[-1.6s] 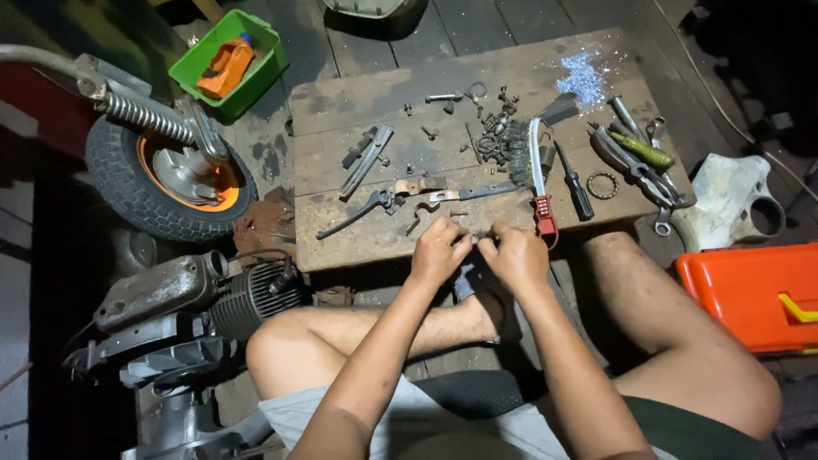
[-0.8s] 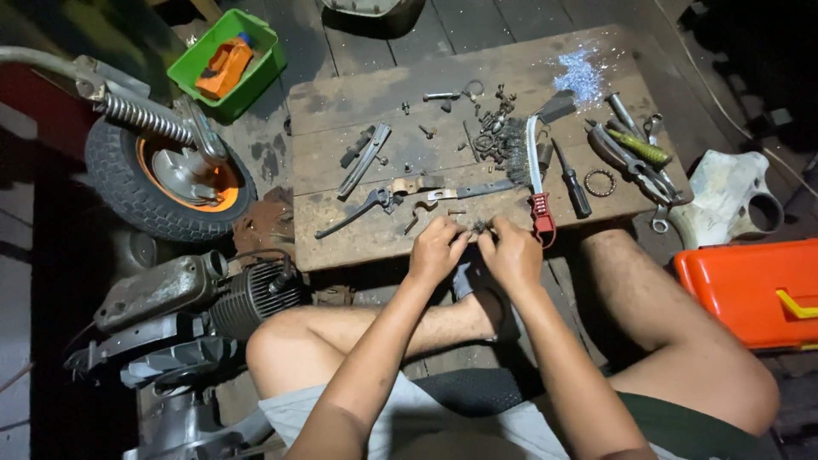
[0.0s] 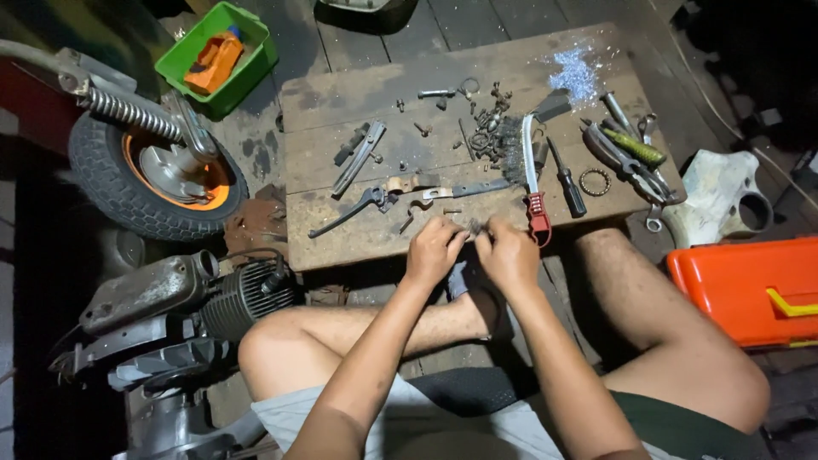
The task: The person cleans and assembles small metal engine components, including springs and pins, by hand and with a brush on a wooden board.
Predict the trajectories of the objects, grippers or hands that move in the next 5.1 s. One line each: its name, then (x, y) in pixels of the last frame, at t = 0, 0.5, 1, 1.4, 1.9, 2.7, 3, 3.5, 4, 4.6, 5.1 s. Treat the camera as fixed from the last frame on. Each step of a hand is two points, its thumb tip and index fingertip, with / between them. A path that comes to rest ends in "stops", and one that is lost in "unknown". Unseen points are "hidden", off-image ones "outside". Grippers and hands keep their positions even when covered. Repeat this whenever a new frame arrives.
small black wire brush: (486, 229) (485, 233) (484, 232) (485, 233) (485, 234) (504, 221) (505, 223) (505, 223) (508, 227) (515, 223) (502, 231)
right hand: (481, 238)/(487, 233) (480, 237)/(486, 231) (481, 240)/(488, 237) (483, 242)/(489, 238) (484, 243)/(487, 236) (503, 226)/(497, 205) (509, 227)/(501, 207) (485, 223)/(490, 208) (493, 222)/(485, 208) (496, 233)/(506, 218) (484, 235)/(486, 228)

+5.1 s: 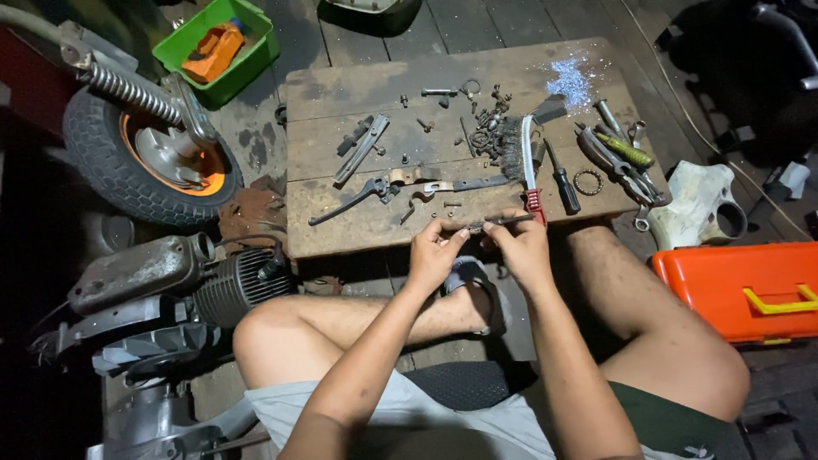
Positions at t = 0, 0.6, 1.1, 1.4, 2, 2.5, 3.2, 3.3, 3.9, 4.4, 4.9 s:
small black wire brush: (502, 222) (503, 222) (530, 183) (538, 192) (530, 195) (533, 198) (515, 212) (528, 200) (515, 216) (521, 212) (511, 213)
thin metal bolt: (468, 230) (469, 227) (496, 197) (494, 200) (483, 203) (482, 210) stops
left hand: (463, 232)/(461, 223) (460, 230)/(456, 224) (490, 203)/(482, 200) (484, 206)/(478, 204) (476, 208)/(467, 209) (474, 214)/(463, 215) (475, 218)/(464, 219) stops
right hand: (485, 225)/(486, 220) (486, 225)/(489, 216) (519, 191)/(516, 181) (519, 202)/(519, 188) (508, 196)/(509, 187) (513, 198)/(514, 191) (495, 216)/(495, 205) (509, 203)/(506, 194) (493, 219)/(492, 211) (500, 216)/(500, 209) (496, 213)/(495, 206)

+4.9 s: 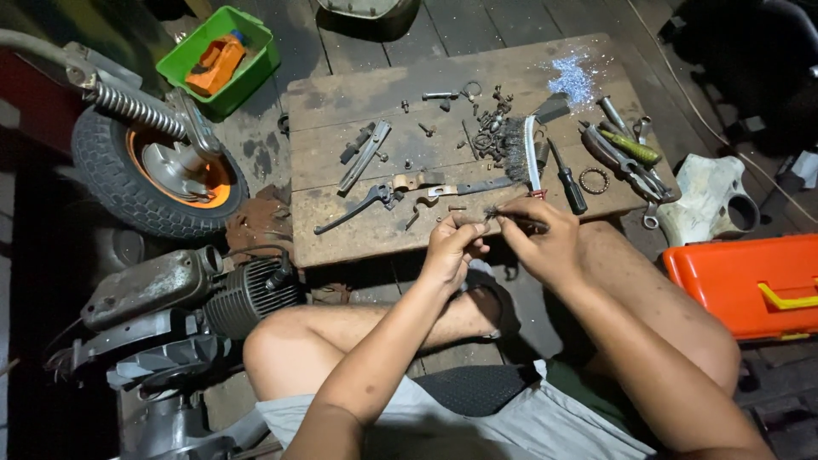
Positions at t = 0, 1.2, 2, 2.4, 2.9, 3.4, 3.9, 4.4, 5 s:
small black wire brush: (518, 217) (527, 218) (540, 209) (525, 225) (528, 225) (526, 226) (532, 221) (535, 218) (527, 229)
right hand: (503, 217)/(501, 210) (502, 226)/(505, 215) (516, 214)/(517, 205) (510, 229)/(508, 219) (507, 227)/(506, 216) (507, 228)/(505, 220) (510, 225)/(509, 215) (510, 221)/(509, 212) (507, 234)/(506, 223)

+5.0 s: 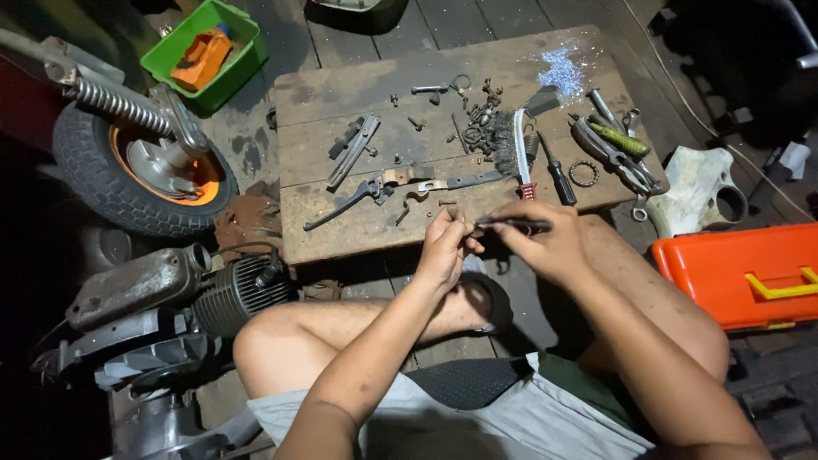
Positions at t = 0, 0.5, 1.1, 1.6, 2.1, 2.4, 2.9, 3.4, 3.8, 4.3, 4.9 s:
small black wire brush: (515, 222) (544, 196) (516, 214) (538, 198) (533, 210) (538, 203) (531, 213) (554, 192) (542, 206) stops
thin metal bolt: (473, 226) (485, 227) (486, 223) (487, 212) stops
left hand: (470, 225)/(460, 221) (477, 230)/(469, 225) (481, 226)/(478, 222) (486, 221)/(480, 212) (486, 218)/(483, 214) stops
right hand: (495, 227)/(495, 217) (522, 196)/(522, 187) (493, 221)/(494, 209) (522, 200)/(527, 186) (514, 216)/(517, 204) (518, 206)/(521, 195) (514, 218)/(519, 206) (525, 190)/(533, 182) (512, 211)/(518, 199) (511, 211)/(518, 201) (520, 205)/(524, 195)

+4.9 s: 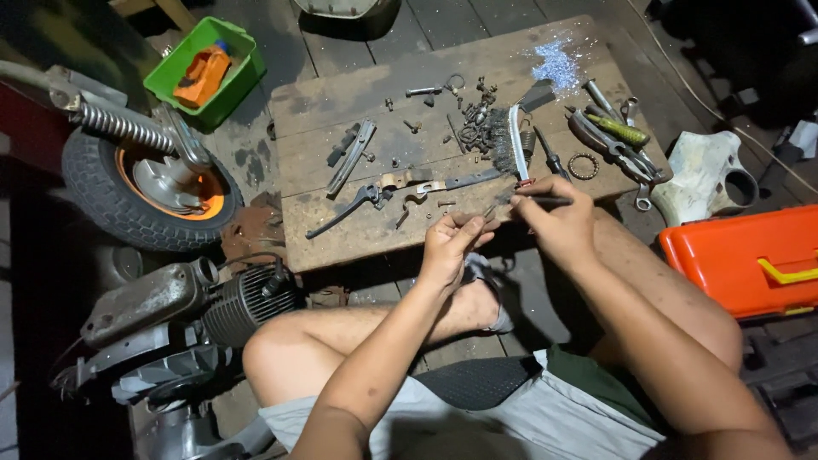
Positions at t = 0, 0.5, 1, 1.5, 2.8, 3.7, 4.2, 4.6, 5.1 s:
small black wire brush: (534, 199) (533, 205) (530, 207) (530, 210) (537, 203) (533, 204) (551, 188) (533, 205) (525, 209)

